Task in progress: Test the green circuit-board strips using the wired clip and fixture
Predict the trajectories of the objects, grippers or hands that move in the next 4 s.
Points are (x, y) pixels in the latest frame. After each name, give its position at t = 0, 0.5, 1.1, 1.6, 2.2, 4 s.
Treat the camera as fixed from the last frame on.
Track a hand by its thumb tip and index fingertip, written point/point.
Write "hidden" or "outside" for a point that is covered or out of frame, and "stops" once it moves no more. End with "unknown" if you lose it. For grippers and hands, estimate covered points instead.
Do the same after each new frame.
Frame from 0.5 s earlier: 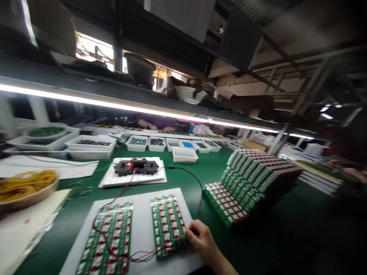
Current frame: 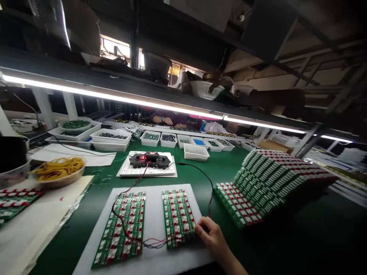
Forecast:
black test clip with wires: (192, 235) (193, 232) (193, 231) (195, 232) (185, 234) (183, 236)
right hand: (195, 223)/(199, 233) (196, 225)/(197, 232) (195, 226)/(196, 234) (198, 223)/(196, 230) (190, 231)/(186, 231) unknown

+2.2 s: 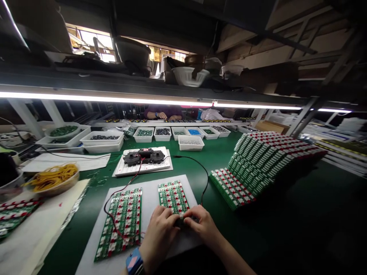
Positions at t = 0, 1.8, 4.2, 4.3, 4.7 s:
black test clip with wires: (181, 222) (180, 223) (186, 220) (184, 223) (180, 214)
left hand: (175, 228)/(180, 223) (181, 233)/(179, 223) (184, 219)/(182, 218) (181, 222)/(181, 221) (173, 220)/(179, 213)

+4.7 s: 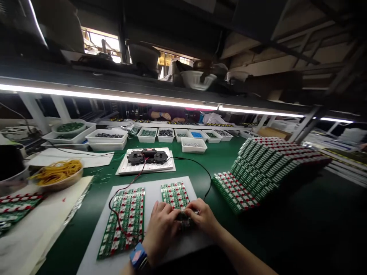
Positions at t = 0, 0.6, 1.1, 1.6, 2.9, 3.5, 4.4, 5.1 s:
black test clip with wires: (183, 215) (183, 217) (183, 218) (181, 219) (180, 216) (181, 218) (181, 212) (179, 209)
left hand: (176, 222)/(182, 214) (175, 223)/(182, 217) (176, 222)/(182, 219) (177, 223)/(181, 219) (176, 223)/(180, 218) (174, 223)/(179, 220) (175, 216)/(180, 215) (174, 213)/(179, 212)

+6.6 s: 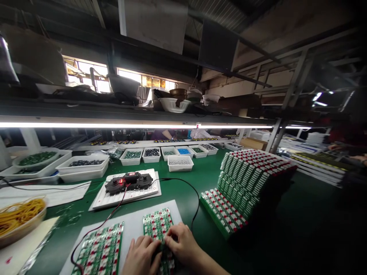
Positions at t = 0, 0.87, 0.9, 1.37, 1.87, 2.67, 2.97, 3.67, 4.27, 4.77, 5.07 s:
black test clip with wires: (162, 246) (164, 240) (163, 238) (158, 241) (151, 237) (153, 231) (158, 231) stops
left hand: (157, 252)/(162, 245) (159, 245)/(162, 241) (159, 243)/(162, 239) (150, 250)/(159, 230) unknown
right hand: (167, 239)/(166, 242) (167, 234)/(166, 240) (167, 233)/(165, 238) (163, 245)/(159, 238) (159, 239)/(155, 234) (160, 229)/(156, 226) (162, 231)/(158, 229) (161, 226)/(161, 234) (158, 227)/(161, 233) (160, 225)/(161, 233) (160, 225)/(161, 234)

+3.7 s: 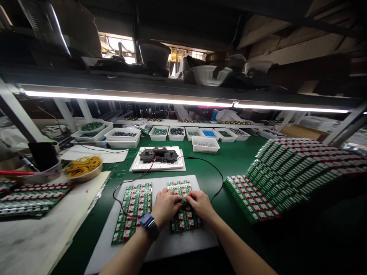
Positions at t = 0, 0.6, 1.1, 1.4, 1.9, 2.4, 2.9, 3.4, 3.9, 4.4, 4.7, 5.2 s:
black test clip with wires: (184, 200) (183, 200) (182, 200) (183, 199) (183, 201) (183, 193) (182, 195) (180, 195) (181, 194) (182, 194) (182, 194) (181, 188)
left hand: (180, 204)/(182, 199) (179, 204)/(182, 202) (179, 204)/(181, 202) (179, 203)/(182, 202) (179, 204)/(181, 203) (179, 196)/(181, 193) (179, 198)/(181, 195) (178, 198)/(180, 197) (178, 197)/(180, 196) (179, 198)/(181, 196) (179, 198)/(180, 196) (178, 191)/(180, 189)
right hand: (186, 196)/(186, 202) (183, 196)/(185, 201) (185, 195)/(186, 202) (185, 195)/(186, 202) (186, 197)/(185, 202) (186, 190)/(185, 195) (185, 192)/(185, 197) (182, 191)/(184, 195) (184, 190)/(185, 196) (186, 191)/(185, 196) (185, 191)/(184, 196) (186, 186)/(183, 188)

